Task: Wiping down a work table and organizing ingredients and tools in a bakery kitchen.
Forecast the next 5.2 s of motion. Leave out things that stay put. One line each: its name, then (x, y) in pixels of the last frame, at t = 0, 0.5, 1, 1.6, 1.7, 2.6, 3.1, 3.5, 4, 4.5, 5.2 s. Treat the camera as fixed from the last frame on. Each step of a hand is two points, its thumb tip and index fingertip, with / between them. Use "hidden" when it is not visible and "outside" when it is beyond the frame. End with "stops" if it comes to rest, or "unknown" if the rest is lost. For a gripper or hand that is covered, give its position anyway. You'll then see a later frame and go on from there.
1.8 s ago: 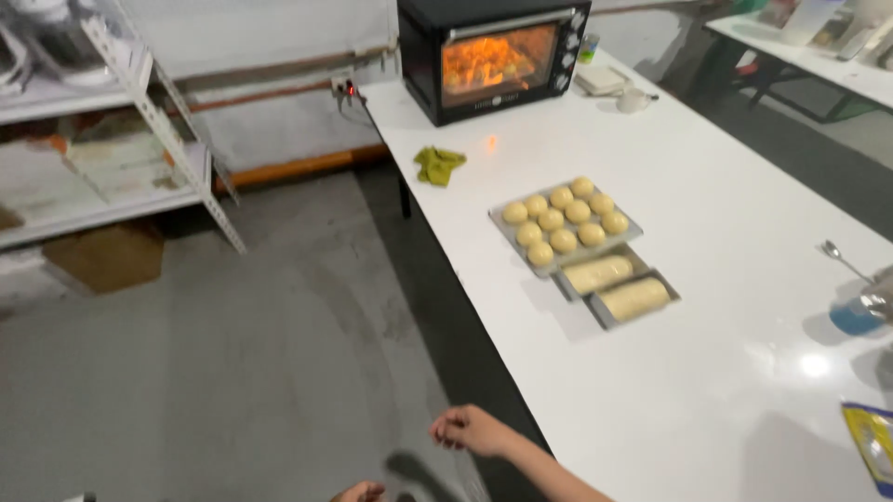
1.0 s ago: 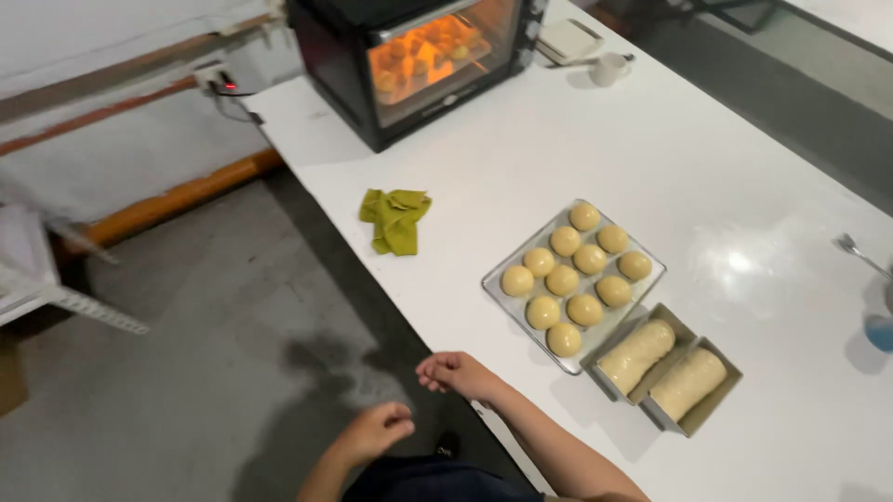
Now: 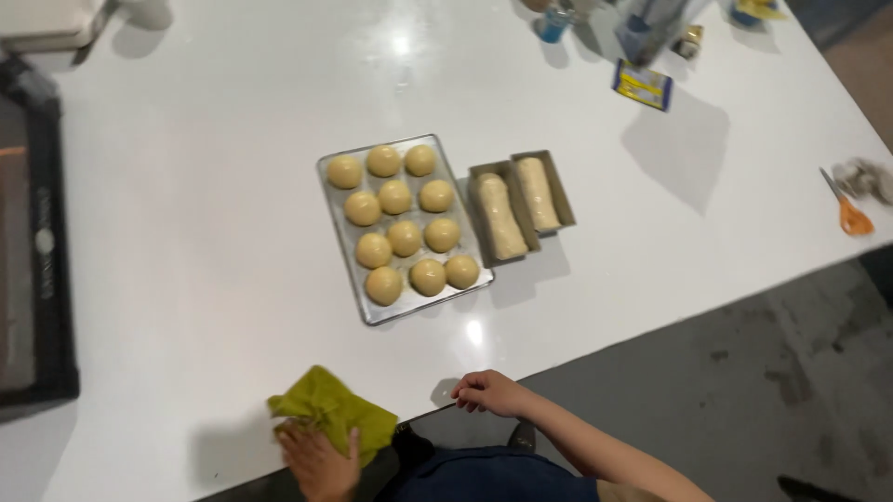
green cleaning cloth: (332, 413) (533, 347) (618, 251) (707, 186) (716, 189) (867, 142) (813, 139) (844, 132) (838, 155) (766, 135) (818, 16)
left hand: (351, 427)/(295, 419) (552, 368)/(522, 342) (633, 268)/(609, 248) (717, 201)/(703, 177) (724, 207)/(708, 186) (873, 120)/(848, 126) (826, 146)/(810, 128) (849, 149)/(843, 123) (847, 154)/(828, 159) (757, 117)/(743, 138) (808, 23)/(795, 21)
right hand: (461, 393)/(455, 399) (645, 397)/(629, 396) (804, 440)/(781, 434) (862, 326)/(840, 325) (885, 319)/(860, 319) outside outside outside outside (848, 70)/(840, 79) (768, 11)/(761, 19)

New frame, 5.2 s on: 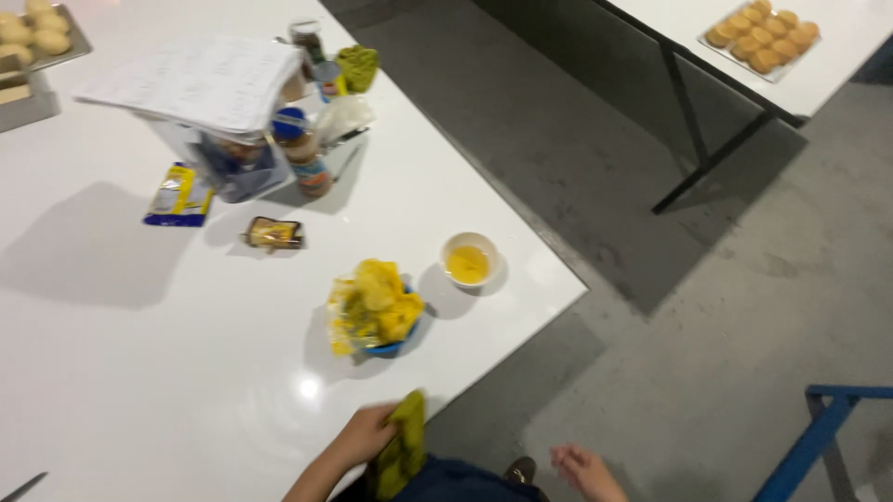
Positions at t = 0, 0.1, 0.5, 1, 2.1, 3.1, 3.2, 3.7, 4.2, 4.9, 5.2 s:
green cleaning cloth: (403, 442) (511, 399) (694, 311) (734, 153) (570, 27) outside outside outside stops
left hand: (392, 430)/(401, 414) (473, 396)/(479, 389) (648, 302)/(651, 314) (718, 185)/(711, 197) (548, 74)/(543, 85) (315, 17)/(284, 7) (311, 21)/(280, 14) (287, 32)/(284, 41) (302, 24)/(281, 37) (306, 31)/(289, 48) (310, 33)/(285, 51)
right hand: (558, 456)/(551, 457) (594, 435)/(585, 437) (677, 339)/(657, 338) unknown

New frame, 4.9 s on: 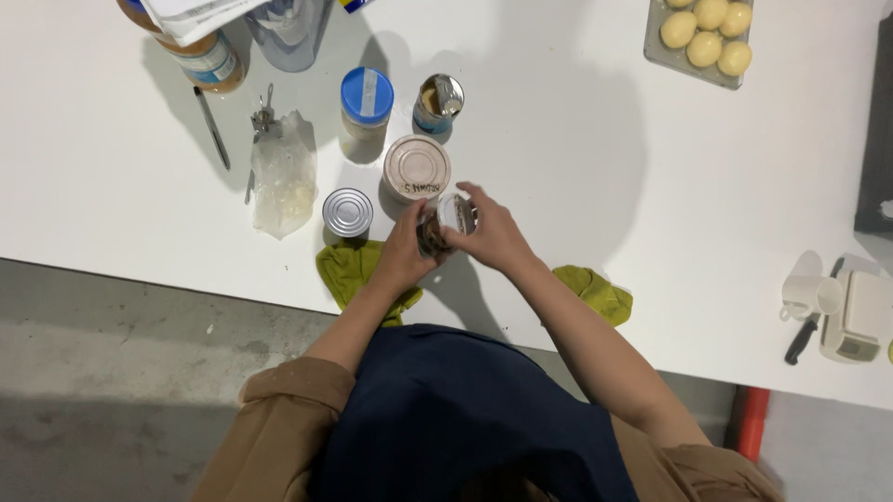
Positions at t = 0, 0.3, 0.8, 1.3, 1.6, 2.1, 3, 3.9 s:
dark jar with white lid: (446, 223) (435, 235) (445, 248) (429, 246) (425, 238) (407, 225) stops
opened tin can with blue label: (438, 103) (438, 103) (438, 103) (438, 103) (438, 103) (438, 104) (433, 158) (433, 158)
clear plastic bag: (283, 176) (283, 176) (283, 176) (283, 176) (283, 176) (283, 176) (283, 176) (160, 173)
left hand: (445, 255)/(422, 200) (444, 262)/(428, 196) (446, 284)/(443, 206) (433, 271)/(416, 209) (425, 270)/(403, 205) (428, 251)/(424, 199) (315, 222)/(289, 178) (163, 198)/(151, 192)
right hand: (444, 240)/(455, 190) (447, 265)/(434, 208) (461, 279)/(431, 236) (420, 268)/(411, 221) (421, 230)/(428, 180) (427, 123)/(447, 58) (458, 164)/(479, 110) (497, 205)/(483, 207)

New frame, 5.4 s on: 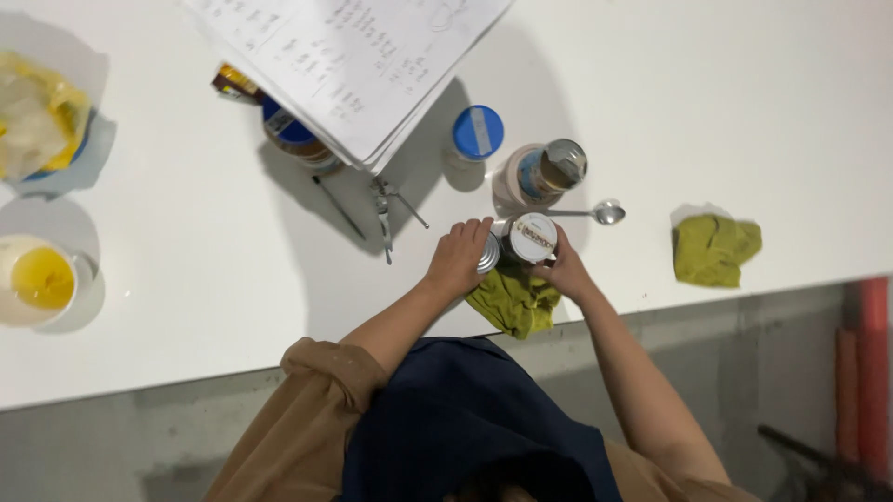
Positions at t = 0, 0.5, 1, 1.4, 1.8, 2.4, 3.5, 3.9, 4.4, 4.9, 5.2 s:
dark jar with white lid: (530, 240) (496, 239) (259, 204) (220, 193) (220, 193) (220, 193) (220, 193) (220, 193) hidden hidden hidden
opened tin can with blue label: (551, 169) (551, 169) (551, 169) (551, 169) (551, 169) (554, 165) (248, 280) (229, 275) hidden hidden hidden
sealed tin can with yellow label: (483, 252) (326, 282) (160, 171) (141, 164) (134, 164) (134, 164) (134, 164) (134, 164) hidden hidden hidden
small clear jar with blue lid: (474, 139) (474, 139) (474, 139) (474, 139) (474, 139) (468, 155) (161, 266) (161, 266) hidden hidden hidden
pinkish-beige lidded tub: (529, 176) (529, 176) (529, 176) (529, 176) (529, 176) (532, 175) (261, 278) (260, 273) hidden hidden hidden
metal spoon: (587, 212) (587, 212) (587, 212) (587, 212) (587, 212) (587, 212) (587, 212) (587, 212) (573, 218) (565, 207) (572, 215)
metal can opener: (388, 213) (388, 213) (388, 213) (388, 213) (388, 213) (388, 213) (388, 213) (388, 213) (363, 195) (373, 196) (435, 202)
left hand: (481, 275)/(487, 219) (349, 300)/(298, 251) (184, 186)/(121, 133) (130, 163)/(99, 104) (402, 219)/(410, 186) (472, 183)/(460, 121) (212, 326)/(137, 293) (332, 338)/(325, 333) (395, 208)/(342, 189) (408, 182)/(394, 188) (446, 192)/(448, 196)
right hand: (525, 271)/(539, 221) (476, 260)/(503, 220) (251, 244)/(275, 179) (358, 217)/(352, 202) (511, 207)/(571, 196) (510, 196)/(564, 165) (268, 321)/(268, 238) (367, 266)/(382, 223) (541, 221)/(548, 215) (554, 237)/(557, 234) (550, 248)/(548, 243)

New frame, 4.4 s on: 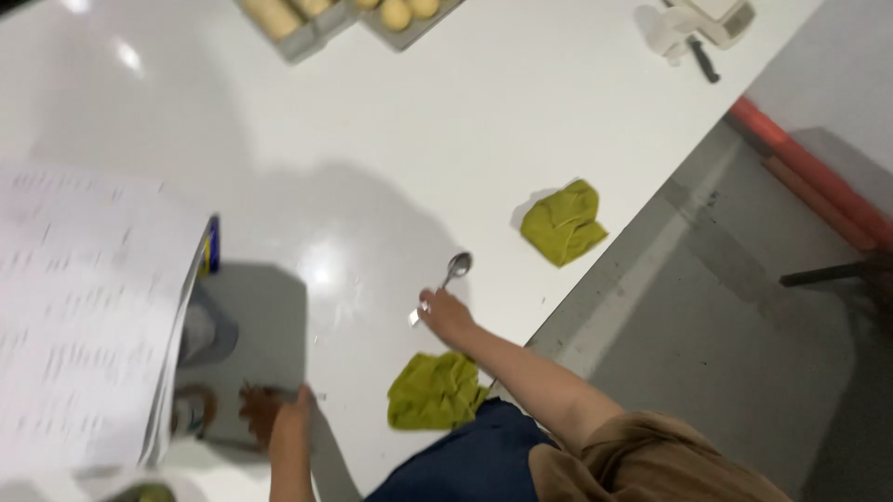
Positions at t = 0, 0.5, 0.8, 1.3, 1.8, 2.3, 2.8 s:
metal spoon: (444, 284) (434, 280) (427, 294) (530, 248) (634, 190) (627, 89) (636, 60)
metal can opener: (274, 396) (282, 391) (337, 354) (529, 277) (651, 213) (648, 98) (665, 65)
left hand: (306, 385)/(252, 407) (297, 361)/(295, 370) (335, 342)/(343, 341) (531, 259)/(540, 260) (645, 200)/(655, 207) (646, 97)/(655, 105) (655, 59)/(661, 64)
right hand: (420, 308)/(424, 297) (444, 308)/(446, 303) (431, 332)/(430, 327) (543, 283)/(544, 288) (673, 219)/(677, 227) (704, 156)/(706, 167) (706, 62)/(712, 44)

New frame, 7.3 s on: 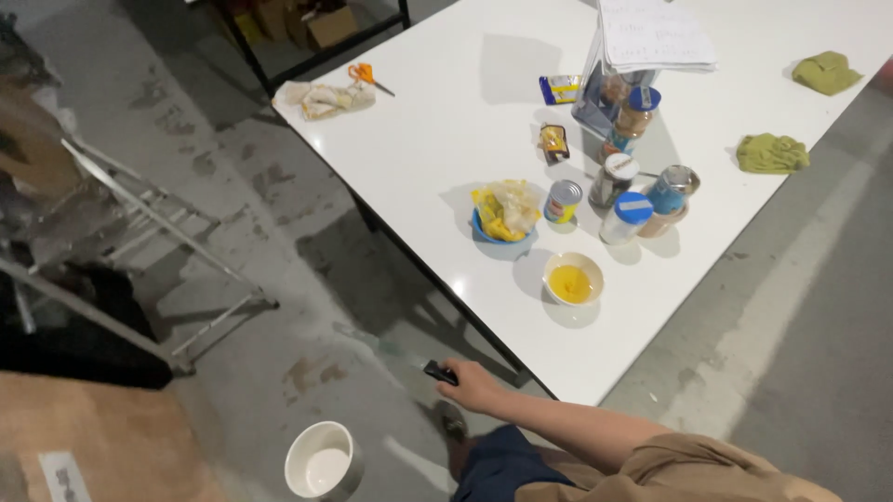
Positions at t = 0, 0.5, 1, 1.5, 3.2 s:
black-handled knife: (405, 358) (330, 218) (300, 146) (278, 101) outside
right hand: (437, 384)/(440, 368) (355, 246)/(365, 241) (304, 168)/(318, 166) (284, 110)/(290, 120) outside

